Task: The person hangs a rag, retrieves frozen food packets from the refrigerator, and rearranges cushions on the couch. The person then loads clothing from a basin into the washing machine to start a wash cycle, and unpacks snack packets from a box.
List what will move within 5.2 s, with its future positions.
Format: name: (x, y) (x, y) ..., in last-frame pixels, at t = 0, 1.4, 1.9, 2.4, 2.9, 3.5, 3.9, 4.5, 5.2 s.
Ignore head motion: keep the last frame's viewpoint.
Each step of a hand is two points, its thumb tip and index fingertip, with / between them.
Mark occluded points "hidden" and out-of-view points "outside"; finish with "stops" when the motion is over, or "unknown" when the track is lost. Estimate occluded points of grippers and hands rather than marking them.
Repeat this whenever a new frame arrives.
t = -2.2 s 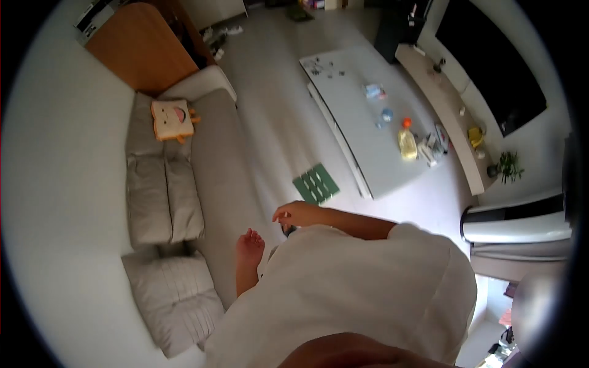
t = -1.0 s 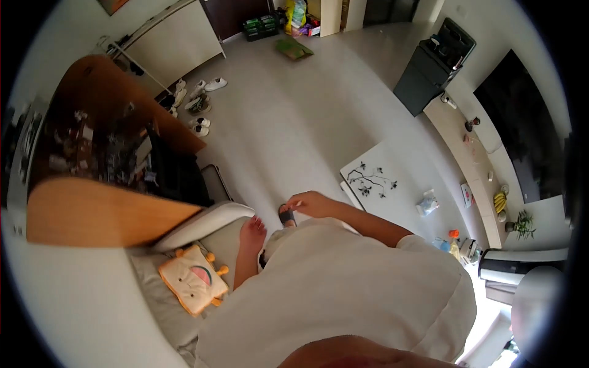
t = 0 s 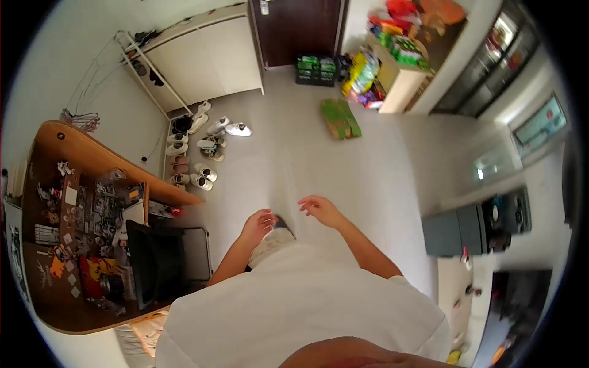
left hand: (266, 211)/(270, 211) (241, 29)/(244, 29) outside outside (280, 1)/(281, 1) (329, 11)/(330, 12) (358, 15)/(359, 16) (364, 14)/(366, 15) (376, 23)/(376, 25)
right hand: (307, 205)/(300, 204) (252, 26)/(249, 28) (235, 5)/(233, 6) (240, 4)/(238, 4) (279, 2)/(277, 3) (329, 12)/(328, 11) (357, 18)/(357, 17) (364, 15)/(363, 15) (375, 23)/(375, 22)

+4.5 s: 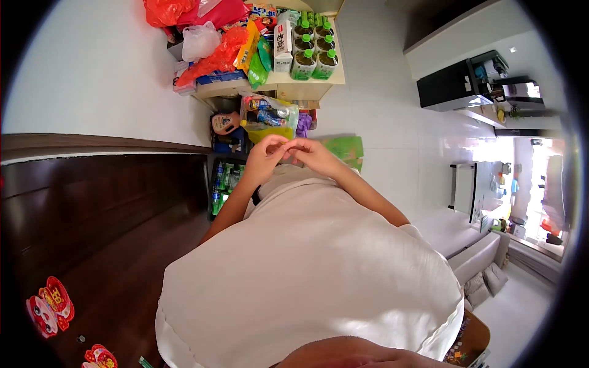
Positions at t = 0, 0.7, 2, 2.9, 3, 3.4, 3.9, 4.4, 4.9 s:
large red plastic bag: (168, 9) (168, 9) (168, 9) (168, 9) (168, 9) (168, 9) (168, 9) (168, 9) outside
left hand: (286, 147)/(286, 142) (325, 125)/(323, 123) (291, 56)/(288, 56) (294, 59)/(292, 58) (301, 58)/(298, 57) (320, 46)/(315, 46) (318, 56)/(313, 56) (297, 53)/(295, 53) (306, 45)/(302, 44)
right hand: (292, 152)/(284, 150) (334, 132)/(325, 129) (333, 74)/(325, 73) (322, 54)/(317, 57) (327, 51)/(321, 53) (330, 24)/(326, 24) (325, 37)/(322, 38) (305, 20)/(298, 16) outside

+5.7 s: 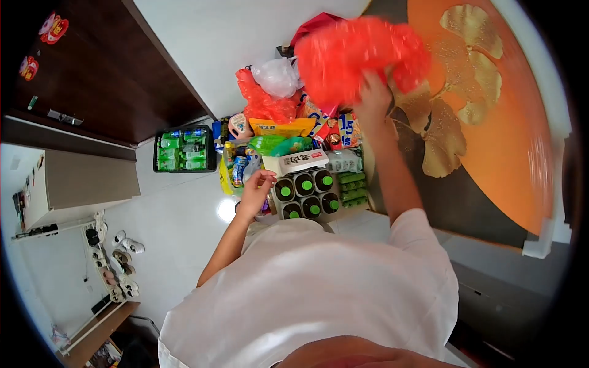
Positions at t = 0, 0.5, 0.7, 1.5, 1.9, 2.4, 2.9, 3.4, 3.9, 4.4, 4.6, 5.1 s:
large red plastic bag: (359, 60) (362, 141) (364, 144) (355, 162) stops
clear plastic bag: hidden (340, 75) (340, 75) (339, 76) (326, 108) (299, 110) (292, 103) (309, 137) (289, 146) (304, 143) (289, 162) (276, 169)
clear plastic bag with white label: (355, 70) (355, 70) (355, 70) (338, 58) (340, 70) (342, 81) (331, 91) (344, 88) (308, 59) (302, 74) (302, 82) (294, 92)
left hand: (271, 178)/(275, 175) (300, 184)/(304, 183) (300, 189)/(303, 187) (264, 196)/(267, 193) (274, 178)/(274, 170) (322, 149)/(330, 136) (333, 144)/(327, 130) (298, 154)/(307, 139) (279, 150)/(284, 137) (301, 153)/(292, 136) (301, 158)/(295, 149) (292, 174)/(288, 165)
right hand: (355, 91)/(353, 79) (348, 169)/(354, 156) (345, 175)/(359, 155) (377, 85)/(370, 80) (352, 136)/(349, 129) (358, 134)/(357, 130) (336, 146)/(337, 134) (381, 111)/(383, 102) (348, 61)/(349, 50) (335, 95)/(332, 88) (342, 102)/(338, 97) (336, 100)/(331, 92)

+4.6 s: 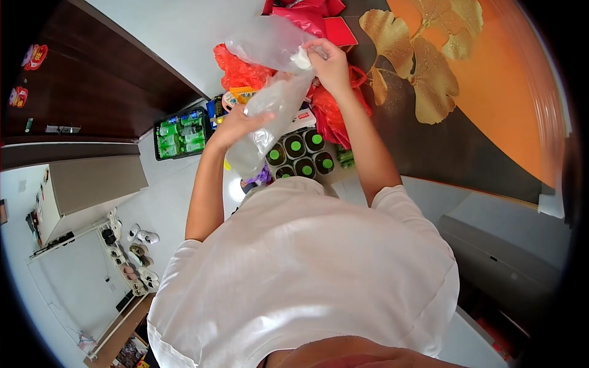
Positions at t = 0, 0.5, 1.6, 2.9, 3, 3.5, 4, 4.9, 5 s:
clear plastic bag: (265, 121) (253, 130) (308, 146) (245, 174) (244, 174) (234, 167) (232, 173) (248, 161) (247, 173)
clear plastic bag with white label: (269, 42) (265, 54) (261, 70) hidden hidden (286, 56) stops
white snack box: (302, 120) (302, 120) (302, 120) (302, 120) (302, 120) (285, 126) (280, 127) (206, 147) (200, 150)
left hand: (272, 113)/(269, 106) (263, 130)/(262, 123) (303, 132)/(301, 108) (241, 170)/(241, 164) (239, 168)/(239, 165) (225, 161)/(226, 158) (221, 166)/(221, 163) (207, 144)/(224, 137) (189, 146)/(211, 131)
right hand: (308, 51)/(303, 48) (303, 51)/(296, 44) (360, 97)/(350, 85) (333, 14)/(351, 1) (322, 43)/(329, 28) (300, 131)/(286, 114) (300, 133)/(279, 113) (249, 148)/(238, 115) (229, 157)/(227, 122)

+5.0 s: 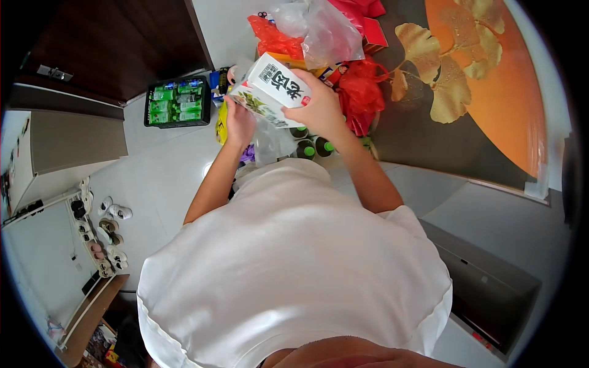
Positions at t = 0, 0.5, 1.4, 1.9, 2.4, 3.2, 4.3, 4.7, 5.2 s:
clear plastic bag: (270, 140) (236, 161) (213, 182) (257, 190) (261, 195) hidden (124, 247) (125, 253) (139, 257)
white snack box: (271, 90) (229, 115) (229, 132) (255, 152) (253, 155) (98, 216) (100, 268) (101, 279) (111, 268)
left hand: (225, 95)/(250, 86) (196, 100)/(225, 92) (188, 113)/(222, 104) (196, 147)/(220, 126) (197, 163)/(216, 138) (101, 227)/(102, 205) (116, 288)/(107, 271) (118, 298)/(107, 280) (122, 296)/(110, 279)
right hand: (287, 109)/(294, 74) (237, 124)/(254, 89) (254, 132)/(253, 105) (275, 165)/(276, 151) (275, 162)/(282, 161) (124, 235)/(122, 238) (94, 261)/(91, 264) (97, 276)/(92, 280) (103, 279)/(101, 282)

